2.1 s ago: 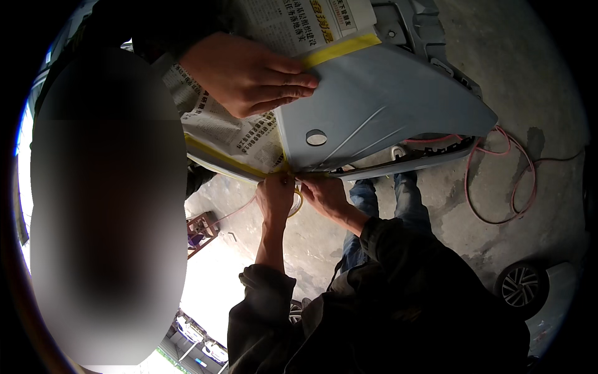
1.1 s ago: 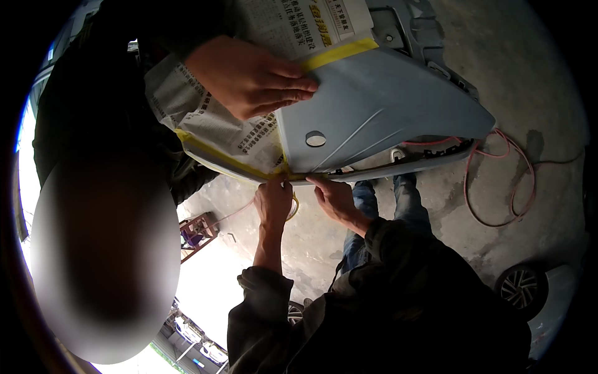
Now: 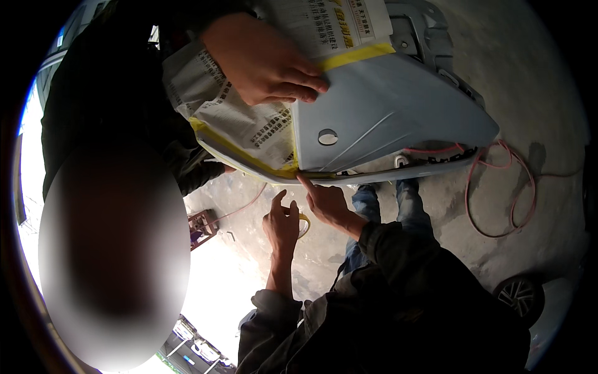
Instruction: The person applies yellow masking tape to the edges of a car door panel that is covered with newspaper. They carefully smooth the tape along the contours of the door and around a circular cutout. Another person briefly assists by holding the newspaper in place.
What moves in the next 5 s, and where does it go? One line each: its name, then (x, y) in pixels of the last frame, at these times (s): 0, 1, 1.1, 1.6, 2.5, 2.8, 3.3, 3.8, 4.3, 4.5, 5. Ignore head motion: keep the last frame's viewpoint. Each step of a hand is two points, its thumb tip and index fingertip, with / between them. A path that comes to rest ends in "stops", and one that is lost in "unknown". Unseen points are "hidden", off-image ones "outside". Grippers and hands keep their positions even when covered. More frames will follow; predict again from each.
yellow masking tape roll: (302, 225) hidden hidden hidden (280, 208) (285, 212) (300, 212) (289, 210) (299, 212) (295, 212) (328, 194)
left hand: (293, 203)/(284, 192) (295, 187)/(295, 180) (294, 186)/(295, 179) (296, 187)/(298, 177) (304, 187)/(307, 169) (308, 189)/(308, 171) (319, 189)/(318, 171) (308, 186)/(308, 167) (316, 187)/(315, 168) (311, 187)/(310, 169) (323, 165)/(303, 140)
right hand: (307, 195)/(299, 172) (312, 178)/(315, 176) (312, 177)/(315, 176) (310, 172)/(316, 170) (328, 178)/(339, 179) (331, 180)/(342, 180) (341, 182)/(349, 180) (344, 186)/(352, 184) (348, 188)/(355, 185) (349, 190)/(356, 187) (357, 189)/(364, 187)

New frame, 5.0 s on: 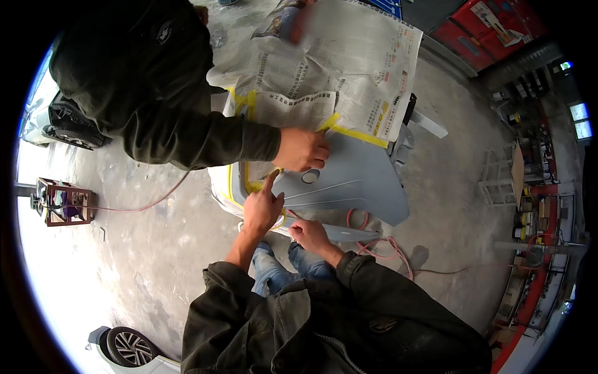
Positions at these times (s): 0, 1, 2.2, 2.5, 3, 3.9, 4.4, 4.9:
yellow masking tape roll: (275, 223) (298, 208) (319, 256) (322, 261) (321, 260) (319, 258) (314, 260) (424, 199)
left hand: (281, 197)/(275, 171) (300, 183)/(287, 159) (323, 171)/(326, 145) (317, 171)/(322, 148) (317, 171)/(321, 151) (315, 169)/(321, 148) (319, 165)/(317, 152) (323, 162)/(314, 150)
right hand: (289, 230)/(293, 231) (319, 216)/(310, 214) (324, 257)/(320, 263) (323, 258)/(320, 265) (321, 254)/(320, 264) (317, 255)/(316, 265) (316, 258)/(314, 268) (418, 201)/(414, 203)

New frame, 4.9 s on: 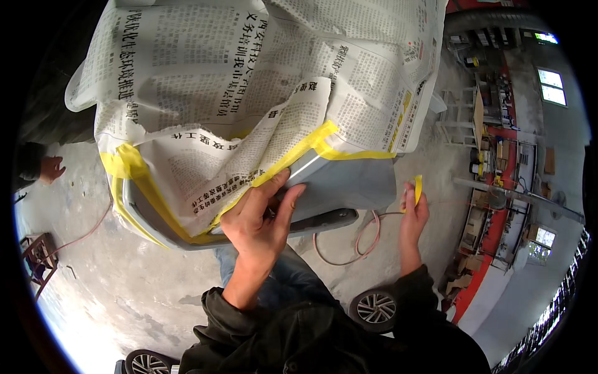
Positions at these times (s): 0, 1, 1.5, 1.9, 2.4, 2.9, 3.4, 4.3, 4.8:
yellow masking tape roll: (417, 191) (405, 170) (410, 169) stops
left hand: (297, 189)/(281, 173) (299, 186)/(283, 171) (301, 188)/(284, 176) (304, 187)/(286, 173) (303, 187)/(285, 173) (303, 187)/(287, 176) (303, 189)/(287, 174) (307, 190)/(293, 170) (306, 191)/(299, 167)
right hand: (410, 193)/(403, 193) (402, 172)/(397, 173) stops

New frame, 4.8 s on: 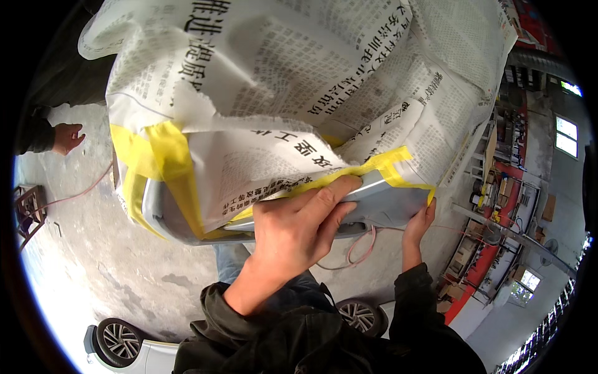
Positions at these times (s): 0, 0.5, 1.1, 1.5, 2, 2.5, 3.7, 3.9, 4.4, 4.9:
yellow masking tape roll: (431, 197) (430, 200) (431, 193) (430, 192) (431, 193) (426, 185) (414, 171) (428, 199) (390, 248) (368, 251)
left hand: (348, 207)/(350, 182) (344, 210)/(341, 191) (346, 204)/(343, 186) (348, 205)/(344, 185) (347, 204)/(352, 179) (346, 195)/(336, 171) (217, 222)/(211, 209) (210, 213)/(204, 213) (221, 205)/(219, 209) (219, 213)/(218, 214)
right hand: (426, 196)/(419, 197) (426, 197)/(420, 197) (425, 196)/(419, 197) (425, 194)/(419, 196) (426, 194)/(419, 196) (419, 189)/(415, 190) (411, 175)/(410, 173) (423, 199)/(414, 197) (388, 248)/(380, 248) (366, 253)/(361, 260)

